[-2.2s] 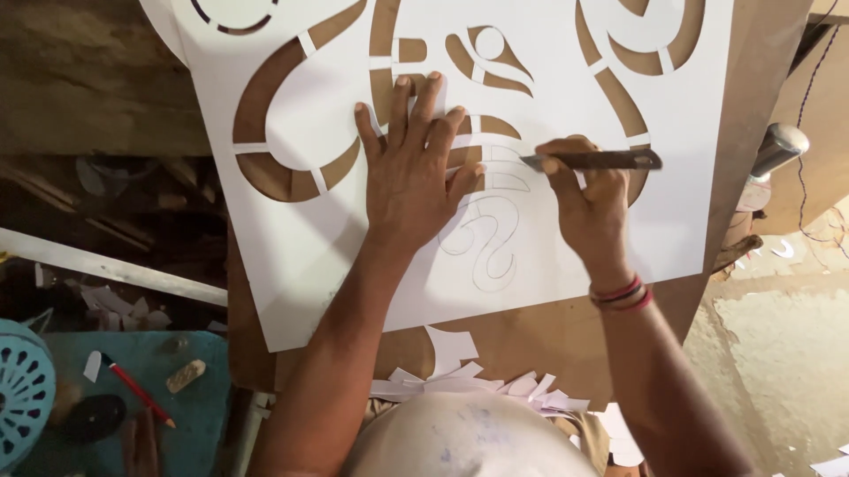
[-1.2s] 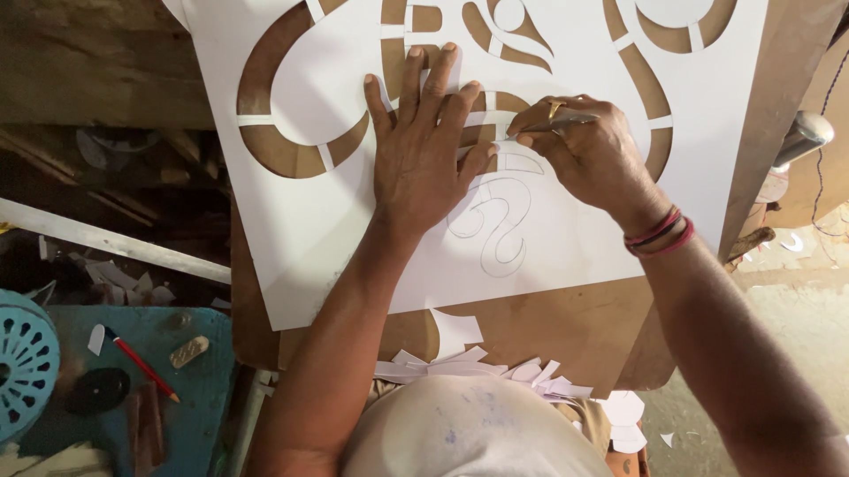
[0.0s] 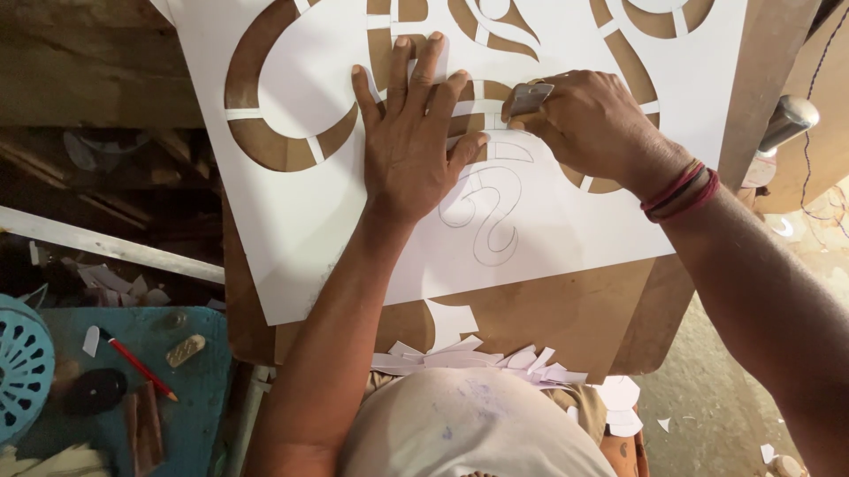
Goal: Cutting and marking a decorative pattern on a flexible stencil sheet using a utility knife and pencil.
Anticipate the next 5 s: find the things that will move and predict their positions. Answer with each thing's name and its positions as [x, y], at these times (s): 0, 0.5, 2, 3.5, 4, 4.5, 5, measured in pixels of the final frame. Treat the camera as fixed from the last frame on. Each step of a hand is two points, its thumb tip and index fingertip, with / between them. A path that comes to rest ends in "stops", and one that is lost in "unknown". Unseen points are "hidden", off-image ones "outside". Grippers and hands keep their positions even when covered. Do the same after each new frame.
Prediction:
flat metal utility knife: [527, 99] [536, 99] [548, 100] [542, 83] [540, 84] [515, 96] [522, 86]
right hand: [524, 127]/[519, 116] [530, 129]/[529, 117] [535, 127]/[544, 125] [508, 108]/[522, 111] [507, 110]/[511, 107] [507, 110]/[502, 103] [519, 116]/[526, 108]

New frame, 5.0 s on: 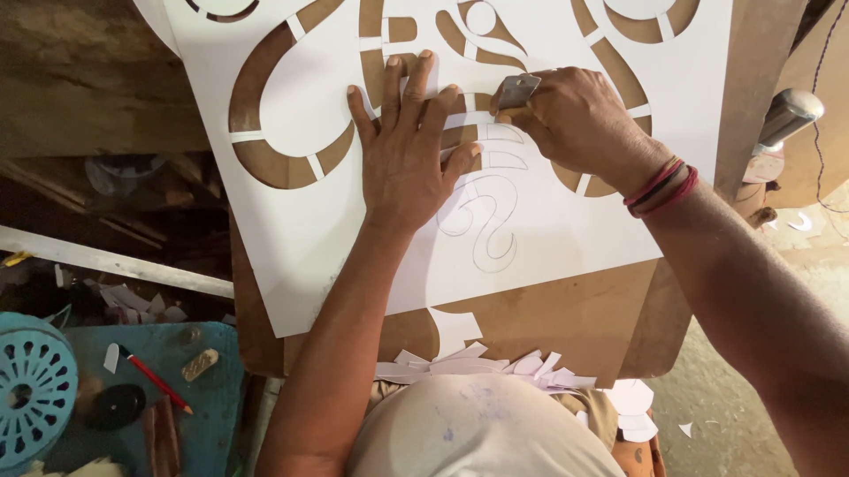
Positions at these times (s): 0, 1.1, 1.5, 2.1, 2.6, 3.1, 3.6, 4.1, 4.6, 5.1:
flat metal utility knife: [513, 93] [540, 92] [549, 94] [568, 93] [580, 87] [601, 88] [592, 90] [575, 74] [566, 114] [607, 158]
left hand: [478, 145]/[450, 91] [477, 143]/[452, 91] [477, 142]/[449, 92] [480, 142]/[450, 90] [479, 143]/[450, 89] [477, 145]/[450, 90] [475, 149]/[449, 93] [473, 150]/[449, 92] [477, 150]/[450, 92] [499, 229]/[490, 179]
right hand: [512, 122]/[519, 113] [528, 122]/[564, 136] [537, 123]/[571, 144] [542, 124]/[541, 129] [548, 122]/[546, 126] [550, 114]/[544, 113] [547, 119]/[541, 121] [531, 106]/[527, 111] [529, 139]/[523, 135] [563, 152]/[559, 146]

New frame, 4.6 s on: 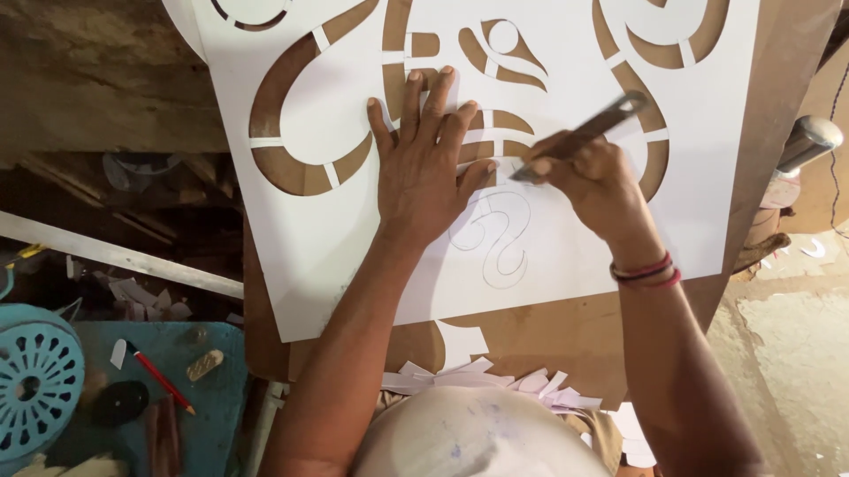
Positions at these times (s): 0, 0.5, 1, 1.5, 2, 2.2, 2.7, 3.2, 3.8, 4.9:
flat metal utility knife: [581, 135] [621, 180] [622, 182] [586, 153] [544, 120] [538, 123] [505, 118] [521, 116] [531, 117] [575, 119]
white stencil sheet: [478, 95] [478, 95] [475, 93] [463, 60] [457, 92] stops
left hand: [492, 166]/[469, 109] [510, 244]/[504, 195] [515, 307]/[530, 268] [480, 246]/[470, 198] [480, 215]/[459, 157] [480, 215]/[459, 157] [478, 214]/[457, 156] stops
right hand: [544, 158]/[538, 154] [577, 172]/[573, 165] [572, 176]/[572, 164] [542, 154]/[536, 148] [509, 135]/[503, 133] [506, 137]/[504, 141] [500, 138]/[495, 129] [515, 138]/[511, 136] [526, 138]/[521, 137] [530, 137]/[526, 137]

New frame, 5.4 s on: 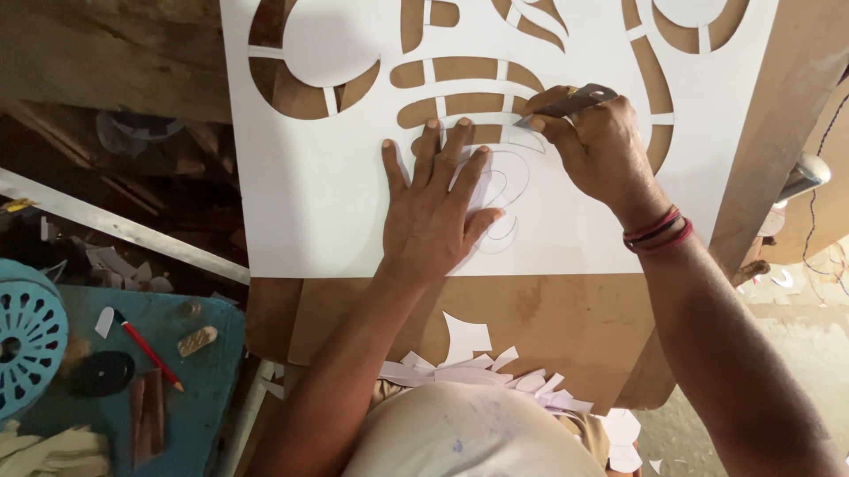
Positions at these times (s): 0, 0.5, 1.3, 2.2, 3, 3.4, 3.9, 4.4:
flat metal utility knife: [568, 105] [566, 106] [550, 126] [551, 99] [571, 100] [588, 104] [603, 109] [611, 115]
right hand: [534, 118]/[531, 116] [531, 119]/[529, 120] [528, 119]/[525, 118] [544, 124]/[551, 124] [563, 131]/[588, 147] [573, 132]/[581, 151] [578, 136]/[570, 138] [576, 136]/[574, 140]

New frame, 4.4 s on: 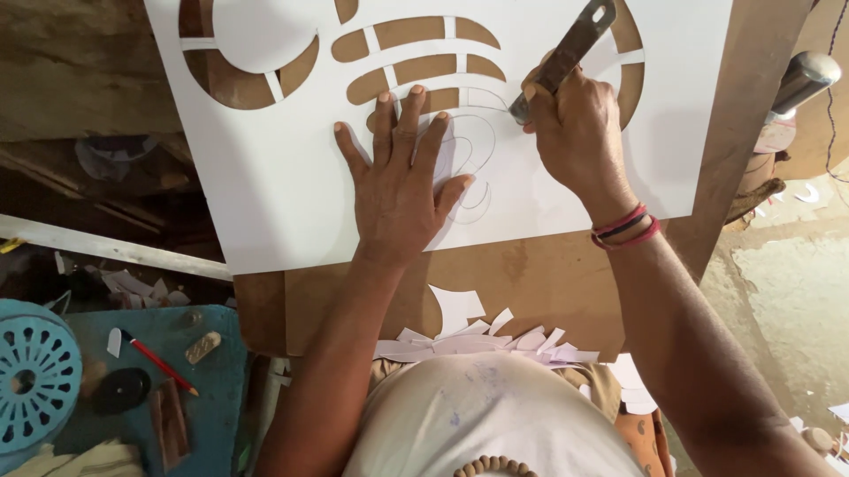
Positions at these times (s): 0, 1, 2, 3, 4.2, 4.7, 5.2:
flat metal utility knife: [565, 57] [583, 70] [573, 61] [607, 114] [582, 90] [555, 73] [529, 68]
left hand: [472, 173]/[439, 116] [471, 187]/[442, 123] [469, 119]/[467, 91] [479, 84]/[473, 86] [468, 146]/[445, 93] [461, 148]/[436, 103] [464, 146]/[439, 100]
right hand: [532, 86]/[532, 91] [541, 98]/[534, 101] [509, 102]/[529, 83] [545, 119]/[556, 108] [532, 93]/[532, 88] [514, 90]/[519, 97] [513, 88]/[517, 96]

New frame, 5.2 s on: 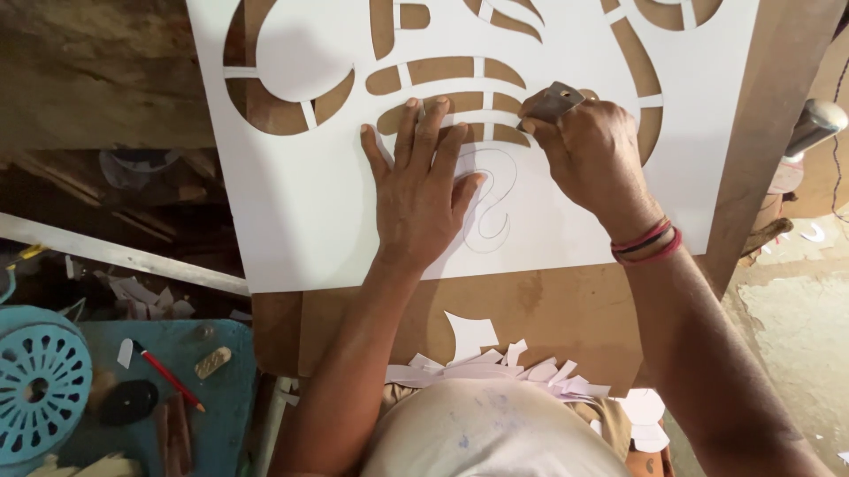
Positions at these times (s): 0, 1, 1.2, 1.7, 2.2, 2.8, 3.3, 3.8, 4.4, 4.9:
flat metal utility knife: [548, 103] [604, 217] [603, 217] [616, 224] [647, 325] [594, 314] [609, 312] [613, 303] [597, 293] [613, 304]
white stencil sheet: [470, 45] [470, 45] [470, 45] [470, 45] [470, 45] [470, 45] [478, 44] [459, 57] outside outside
left hand: [481, 175]/[458, 131] [477, 311]/[463, 257] [476, 368]/[437, 240] [431, 297]/[417, 227] [421, 282]/[401, 227] [322, 256]/[264, 208] [230, 241]/[222, 220] [219, 172]/[216, 147] outside outside
right hand: [532, 122]/[535, 129] [561, 208]/[561, 196] [562, 208]/[561, 196] [577, 219]/[572, 210] [607, 309]/[604, 288] [558, 307]/[546, 299] [570, 305]/[560, 296] [579, 296]/[570, 288] [570, 282]/[564, 277] [585, 295]/[576, 281]

